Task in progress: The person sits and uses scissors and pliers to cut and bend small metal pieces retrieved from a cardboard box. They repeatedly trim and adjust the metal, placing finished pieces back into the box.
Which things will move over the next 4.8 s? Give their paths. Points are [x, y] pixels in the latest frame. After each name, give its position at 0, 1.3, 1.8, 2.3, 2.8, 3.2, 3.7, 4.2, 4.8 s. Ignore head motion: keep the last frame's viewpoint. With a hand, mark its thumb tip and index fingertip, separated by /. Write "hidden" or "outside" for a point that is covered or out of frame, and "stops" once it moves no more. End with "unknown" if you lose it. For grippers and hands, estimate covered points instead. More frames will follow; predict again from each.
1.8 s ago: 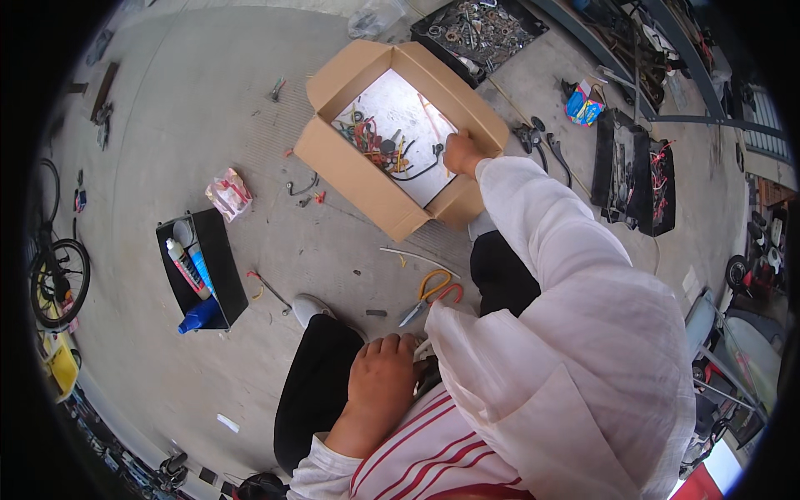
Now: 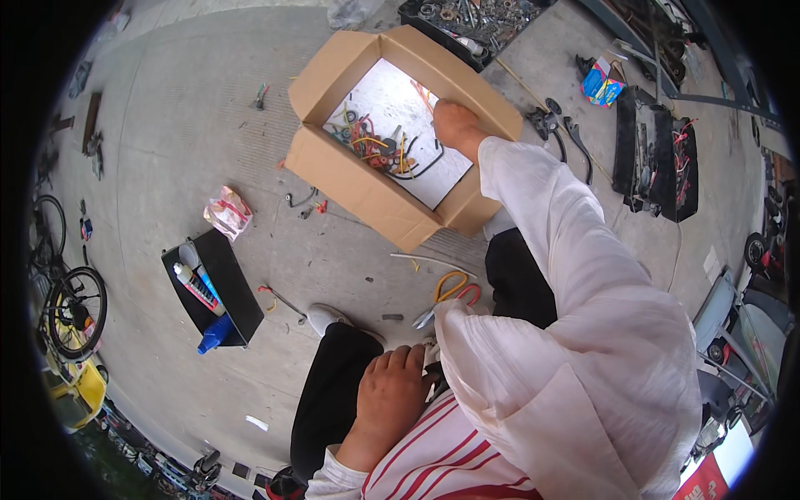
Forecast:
open cardboard box: [398, 131] [398, 131] [398, 131] [394, 132] [387, 141] [345, 220] [343, 293] [343, 293] [358, 183]
white cable piece: [435, 260] [435, 260] [435, 260] [435, 260] [435, 260] [435, 260] [435, 260] [403, 282] [386, 329]
left hand: [432, 376]/[420, 350] [430, 376]/[417, 349] [424, 379]/[416, 349] [431, 378]/[417, 350] [439, 386]/[424, 358] [449, 407]/[435, 395] [456, 433]/[444, 424] [452, 464]/[447, 457] [426, 452]/[419, 446]
right hand: [438, 123]/[444, 117] [429, 115]/[428, 111] [401, 129]/[403, 114] [408, 150]/[400, 134] [453, 132]/[455, 129] [409, 211]/[407, 201] [443, 268]/[434, 246] [402, 279]/[400, 273] [404, 204]/[416, 176]

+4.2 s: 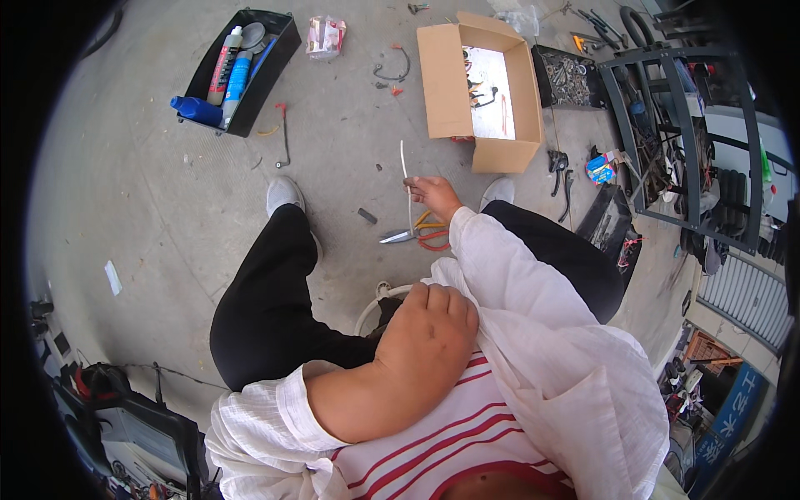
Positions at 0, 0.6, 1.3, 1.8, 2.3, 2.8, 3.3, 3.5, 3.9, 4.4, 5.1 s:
open cardboard box: [482, 90] [477, 81] [595, 40] [527, 82] [492, 99] stops
white cable piece: [408, 187] [355, 225] stops
short black wire with red terminal: [285, 135] [285, 135] [285, 135] [285, 135] [285, 135] [285, 135] [315, 85] [368, 25] [433, 63] [451, 51] [459, 89]
left hand: [446, 328]/[447, 313] [417, 302]/[413, 288] [454, 291]/[449, 264] [455, 292]/[450, 266] [427, 282]/[429, 244] [357, 280]/[358, 240] [396, 239]/[385, 188] [259, 46]/[257, 45] [337, 28]/[343, 7] [364, 15]/outside [435, 51]/[466, 16]
right hand: [414, 180]/[407, 181] [456, 133]/[475, 124] [589, 82]/[594, 80] [522, 125]/[532, 124] [418, 131]/[413, 112] [290, 177]/[284, 171] [358, 106]/[351, 93] [488, 85]/[484, 54] [557, 133]/[558, 106] [574, 78]/[543, 88] [546, 70]/[516, 77]

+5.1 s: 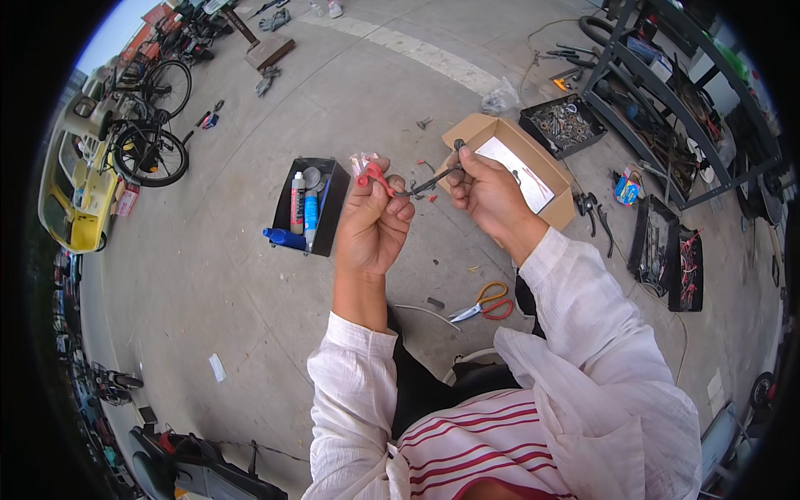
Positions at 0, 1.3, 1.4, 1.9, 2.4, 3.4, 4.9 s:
scissors with orange and yellow handles: [480, 306] [480, 306] [480, 306] [474, 301] [431, 220] [522, 163] [493, 147]
short black wire with red terminal: [420, 189] [380, 183] [365, 192] [359, 192] [368, 186] [483, 156] [460, 135]
left hand: [372, 185]/[382, 160] [378, 194]/[388, 189] [369, 200]/[378, 187] [361, 199]/[362, 186] [371, 193]/[370, 185] [472, 162]/[474, 159] [465, 139]/[464, 135]
right hand: [467, 149]/[451, 165] [478, 252]/[482, 249] [493, 282]/[494, 278] [478, 310]/[481, 296] [428, 240]/[457, 233] [509, 175]/[518, 190] [483, 144]/[476, 172]

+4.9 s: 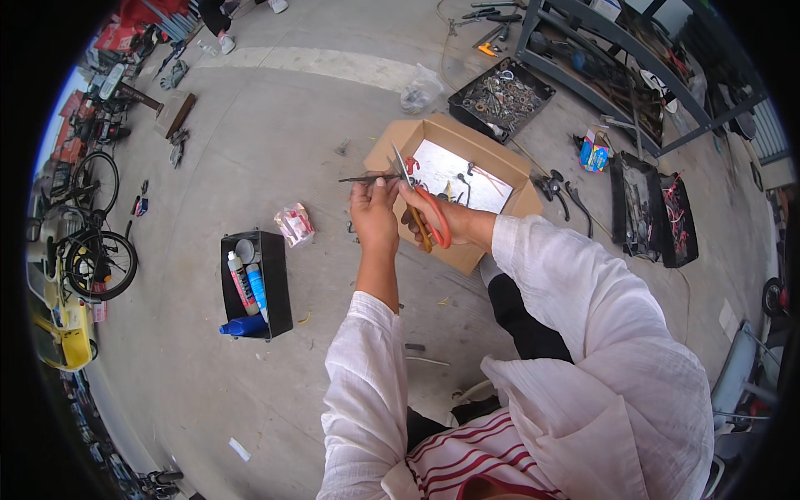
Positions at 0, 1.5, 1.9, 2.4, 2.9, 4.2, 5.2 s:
scissors with orange and yellow handles: [415, 195] [287, 405] [276, 387] [291, 386] [291, 386] [297, 402] [314, 385]
short black wire with red terminal: [372, 177] [214, 382] [244, 372] [256, 371] [257, 377] [272, 381] [248, 350]
left hand: [380, 179]/[379, 174] [222, 390]/[226, 371] [250, 371]/[254, 366] [262, 370]/[263, 367] [264, 369]/[260, 358] [295, 372]/[280, 377] [249, 358]/[268, 354]
right hand: [403, 183]/[407, 217] [308, 386]/[319, 346] [295, 392]/[308, 329] [304, 395]/[320, 330] [306, 395]/[323, 327] [314, 404]/[335, 351] [318, 374]/[349, 354]

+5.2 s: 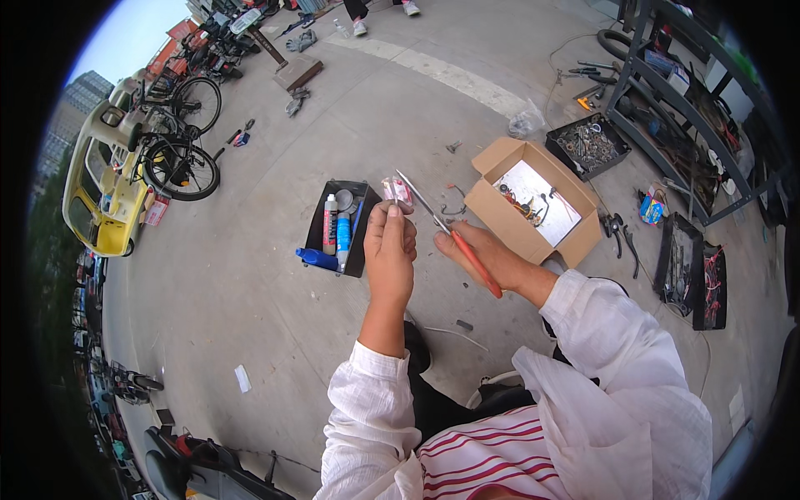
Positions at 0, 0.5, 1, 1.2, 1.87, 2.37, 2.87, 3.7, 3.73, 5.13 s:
scissors with orange and yellow handles: [446, 229] [454, 214] [444, 220] [444, 219] [462, 205] [449, 220] [437, 233] [431, 239] [431, 239] [439, 246]
short black wire with red terminal: [395, 204] [397, 227] [405, 231] [404, 235] [428, 220] [392, 214] [386, 244] [374, 251] [373, 251] [402, 242]
left hand: [395, 207]/[405, 215] [366, 213]/[372, 204] [377, 213]/[380, 208] [365, 214]/[375, 211] [418, 227]/[422, 208] [397, 222]/[401, 214] [400, 235]/[401, 226] [391, 238]/[393, 231] [390, 238]/[392, 231] [430, 236]/[408, 255]
right hand: [435, 243]/[452, 251] [433, 238]/[443, 254] [430, 249]/[436, 258] [433, 249]/[434, 254] [447, 224]/[443, 232] [438, 249]/[465, 228] [426, 271]/[458, 229] [419, 275]/[453, 231] [419, 275]/[453, 233] [431, 271]/[454, 258]

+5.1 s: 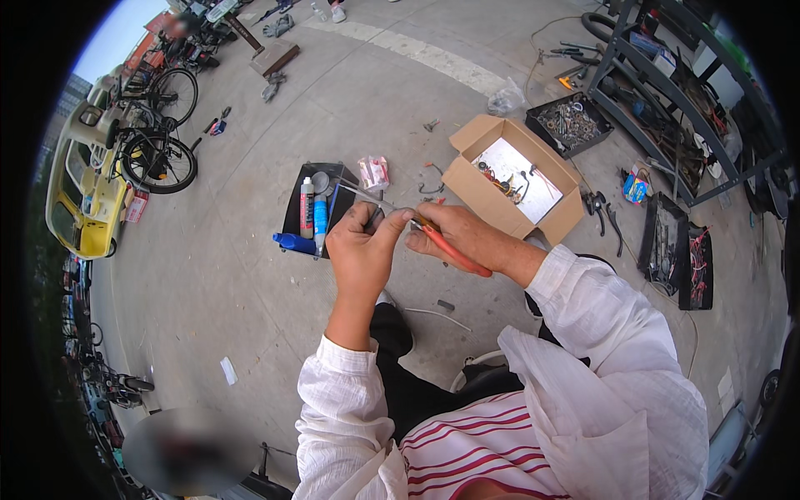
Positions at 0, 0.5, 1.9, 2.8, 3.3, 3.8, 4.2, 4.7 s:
scissors with orange and yellow handles: [412, 220] [413, 208] [470, 270] stops
short black wire with red terminal: [374, 217] [369, 209] [400, 208] [407, 202] [411, 200] [390, 196] [387, 197] [407, 203]
left hand: [403, 211]/[380, 231] [385, 195]/[382, 214] [404, 212]/[404, 202] [405, 203]/[409, 204] [407, 202]/[409, 205] [389, 198]/[393, 204] [386, 198]/[390, 200] [405, 206]/[407, 208]
right hand: [405, 248]/[430, 233] [399, 225]/[420, 225] [409, 202]/[404, 198] [414, 193]/[408, 196] [418, 187]/[415, 194] [418, 202]/[404, 180] [413, 204]/[408, 193] [421, 201]/[426, 193]

